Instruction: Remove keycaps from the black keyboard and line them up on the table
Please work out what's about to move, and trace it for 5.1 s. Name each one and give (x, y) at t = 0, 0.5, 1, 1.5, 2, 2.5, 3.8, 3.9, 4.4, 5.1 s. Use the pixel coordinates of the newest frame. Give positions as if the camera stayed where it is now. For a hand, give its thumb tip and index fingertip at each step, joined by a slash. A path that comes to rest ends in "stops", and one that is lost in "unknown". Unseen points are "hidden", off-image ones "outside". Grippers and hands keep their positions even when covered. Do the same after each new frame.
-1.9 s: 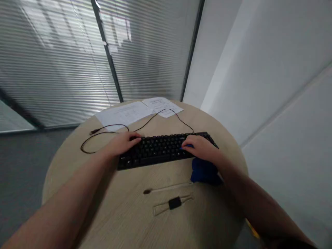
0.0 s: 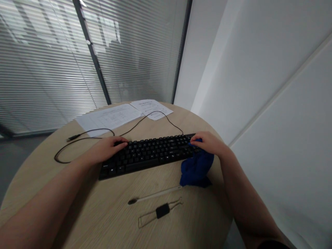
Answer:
blue cleaning cloth: (197, 169) (196, 171) (197, 167) (216, 170) (215, 177) stops
right hand: (192, 142)/(191, 143) (188, 148)/(186, 150) (194, 140)/(193, 141) (207, 139)/(206, 140) (198, 147)/(195, 145) (200, 145)/(197, 142) (200, 145)/(196, 144) (200, 146)/(196, 145) (198, 148)/(194, 148) (197, 147)/(193, 147)

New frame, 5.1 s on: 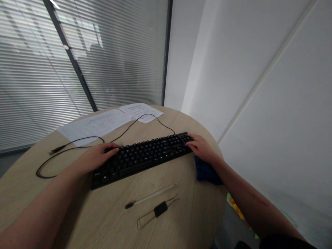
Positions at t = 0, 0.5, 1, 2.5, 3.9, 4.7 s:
right hand: (189, 145)/(186, 146) (190, 145)/(187, 147) (193, 142)/(191, 143) (197, 141)/(195, 143) (196, 143)/(196, 145) (199, 144)/(194, 137)

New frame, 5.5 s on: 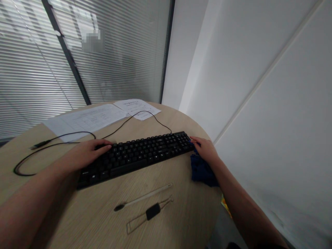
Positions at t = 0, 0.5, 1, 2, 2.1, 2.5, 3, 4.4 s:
blue cleaning cloth: (202, 171) (202, 169) (203, 169) (203, 165) (203, 165) (195, 168) (150, 170) (166, 167)
left hand: (111, 146)/(112, 146) (110, 147)/(113, 146) (106, 147)/(107, 146) (104, 148)/(106, 147) (104, 148)/(106, 147) (103, 149)/(106, 149) (102, 153)/(105, 151) (103, 155)/(103, 156)
right hand: (194, 142)/(189, 139) (199, 144)/(193, 140) (196, 146)/(193, 142) (194, 143)/(190, 143) (191, 143)/(187, 144) (167, 149)/(163, 151) (112, 164)/(107, 167) (88, 190)/(85, 191)

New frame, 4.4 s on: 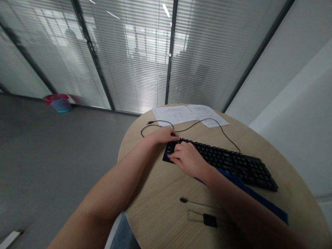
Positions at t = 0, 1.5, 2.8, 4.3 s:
blue cleaning cloth: (236, 182) (209, 181) (238, 182) (225, 183)
right hand: (170, 159)/(167, 158) (177, 151)/(174, 151) (177, 159)/(175, 161) (199, 154)/(194, 155)

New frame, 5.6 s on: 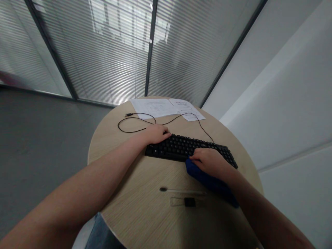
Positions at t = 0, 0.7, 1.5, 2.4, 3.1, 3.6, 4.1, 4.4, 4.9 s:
blue cleaning cloth: (206, 179) (202, 179) (221, 182) (211, 180) (209, 178) (208, 179) (210, 179) stops
right hand: (194, 160)/(190, 161) (177, 157)/(174, 158) (219, 159)/(215, 157) (198, 158)/(194, 158) (204, 158)/(200, 156) (201, 159)/(197, 158) (203, 160)/(199, 159) (212, 159)/(208, 158) (208, 161)/(203, 159)

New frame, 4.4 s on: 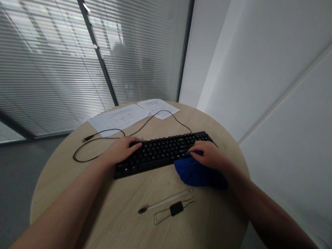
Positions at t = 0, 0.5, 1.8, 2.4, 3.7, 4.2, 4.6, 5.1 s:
right hand: (191, 154)/(188, 154) (188, 156)/(184, 157) (196, 151)/(191, 151) (192, 155)/(187, 156) (197, 153)/(194, 152) (197, 153)/(193, 153) (205, 149)/(202, 147) (201, 152)/(198, 151)

